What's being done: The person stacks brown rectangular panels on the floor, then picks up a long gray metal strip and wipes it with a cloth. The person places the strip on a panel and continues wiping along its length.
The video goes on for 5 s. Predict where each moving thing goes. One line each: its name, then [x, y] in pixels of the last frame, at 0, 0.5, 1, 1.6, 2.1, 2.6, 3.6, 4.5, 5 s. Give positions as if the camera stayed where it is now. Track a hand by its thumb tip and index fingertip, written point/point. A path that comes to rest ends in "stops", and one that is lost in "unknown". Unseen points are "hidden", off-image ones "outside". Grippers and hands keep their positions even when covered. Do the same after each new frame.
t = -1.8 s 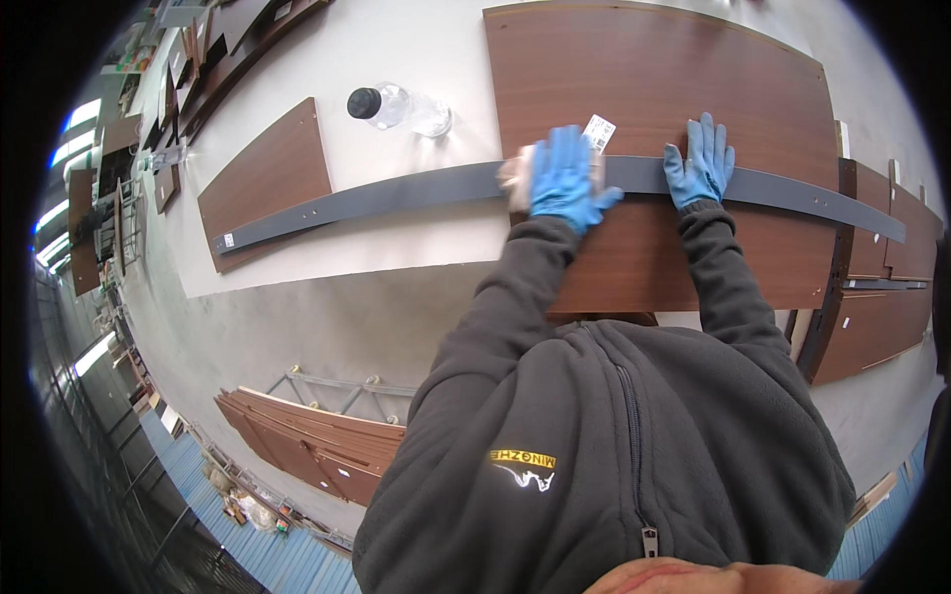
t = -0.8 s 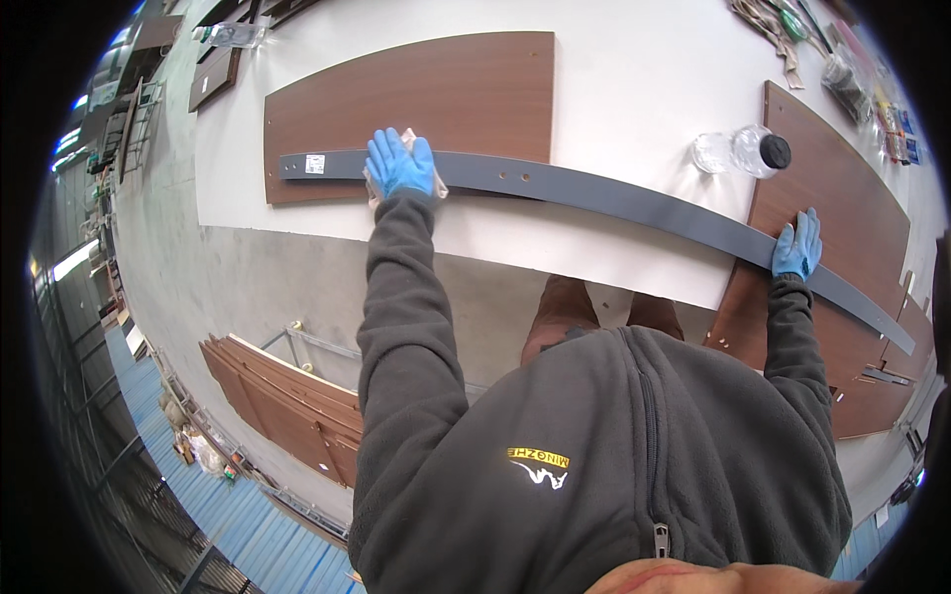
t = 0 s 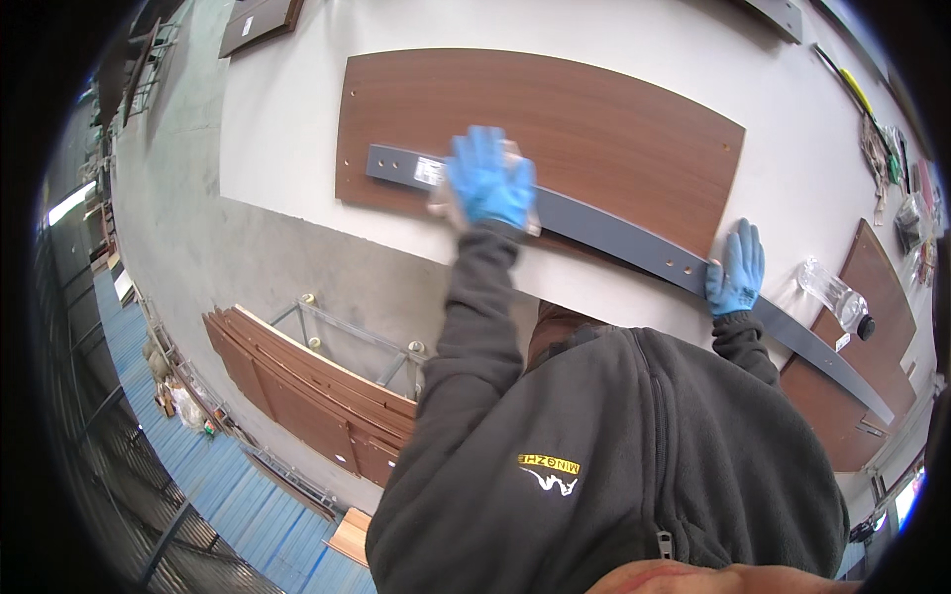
pale pink wiping cloth: [475, 189] [410, 165] [364, 162] [368, 179] [480, 201] [588, 178] [349, 156] [642, 268] [590, 221]
left hand: [521, 163]/[491, 130] [452, 146]/[431, 116] [360, 125]/[351, 116] [338, 143]/[336, 124] [511, 167]/[512, 135] [632, 220]/[618, 169] [374, 149]/[348, 141] [606, 240]/[643, 236] [530, 172]/[520, 140]
right hand: [715, 256]/[733, 232] [719, 258]/[734, 235] [719, 258]/[735, 235] [719, 305]/[733, 272] [731, 276]/[740, 271] [732, 265]/[749, 241] [735, 267]/[749, 245] [671, 258]/[632, 235] [595, 250]/[599, 222]

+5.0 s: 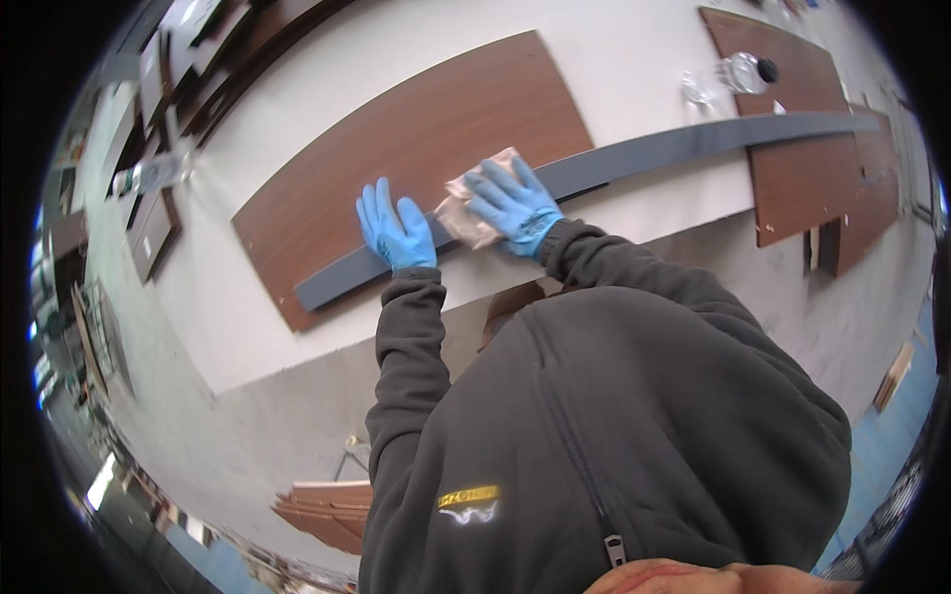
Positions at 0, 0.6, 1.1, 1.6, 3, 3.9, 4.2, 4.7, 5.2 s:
pale pink wiping cloth: [478, 200] [637, 146] [758, 116] [797, 112] [835, 119] [825, 110] stops
left hand: [405, 202]/[380, 186] [447, 183]/[418, 164] [556, 153]/[527, 123] [557, 152]/[525, 123] [728, 127]/[714, 98] [723, 128]/[711, 98] [726, 127]/[714, 97] [723, 128]/[709, 98] [713, 129]/[696, 99]
right hand: [503, 220]/[484, 195] [641, 172]/[648, 135] [740, 124]/[748, 109] [790, 107]/[798, 95] [829, 122]/[832, 113] [813, 125]/[828, 103] [814, 124]/[827, 102] [816, 119]/[822, 104] [827, 120]/[821, 114]

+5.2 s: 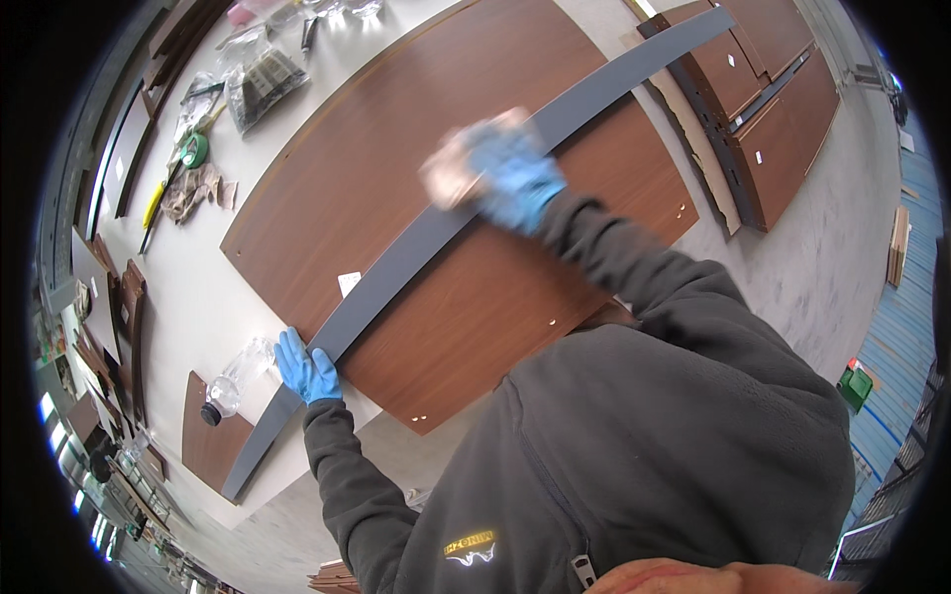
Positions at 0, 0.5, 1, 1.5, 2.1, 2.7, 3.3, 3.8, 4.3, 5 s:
pale pink wiping cloth: [468, 160] [539, 110] [590, 76] [722, 10] [714, 9] [757, 46] [727, 21] [716, 14] outside outside
left hand: [316, 350]/[291, 330] [429, 194]/[398, 166] [458, 166]/[422, 143] [455, 170]/[416, 149] [454, 173]/[414, 153] [453, 173]/[413, 154] [454, 173]/[414, 153] [461, 171]/[422, 147] [472, 160]/[433, 139] [366, 356]/[363, 346]
right hand: [476, 180]/[465, 174] [544, 134]/[532, 101] [597, 80]/[596, 61] [702, 7]/[697, 4] [710, 11]/[708, 4] [759, 38]/[754, 36] [713, 12]/[715, 12] [731, 4]/[720, 16] outside [687, 66]/[660, 36]

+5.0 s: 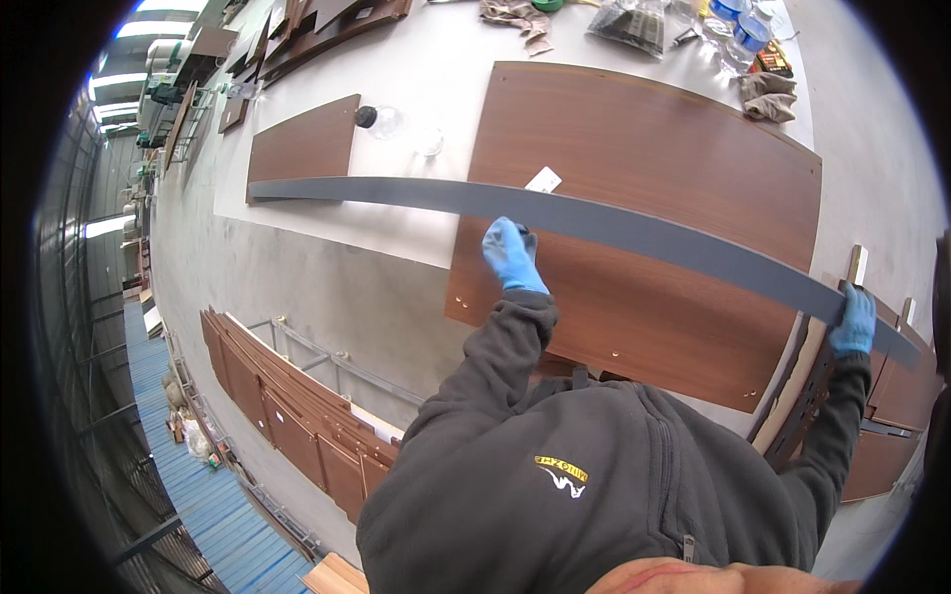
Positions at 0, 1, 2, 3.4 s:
long gray metal strip: [498, 202] [671, 329] [813, 385] [837, 425]
left hand: [502, 223]/[500, 219] [735, 470]/[795, 420] [865, 452]/[867, 439] [866, 457]/[864, 455]
right hand: [844, 322]/[850, 286] [727, 528]/[746, 524] [687, 528]/[683, 531] [793, 475]/[779, 472]

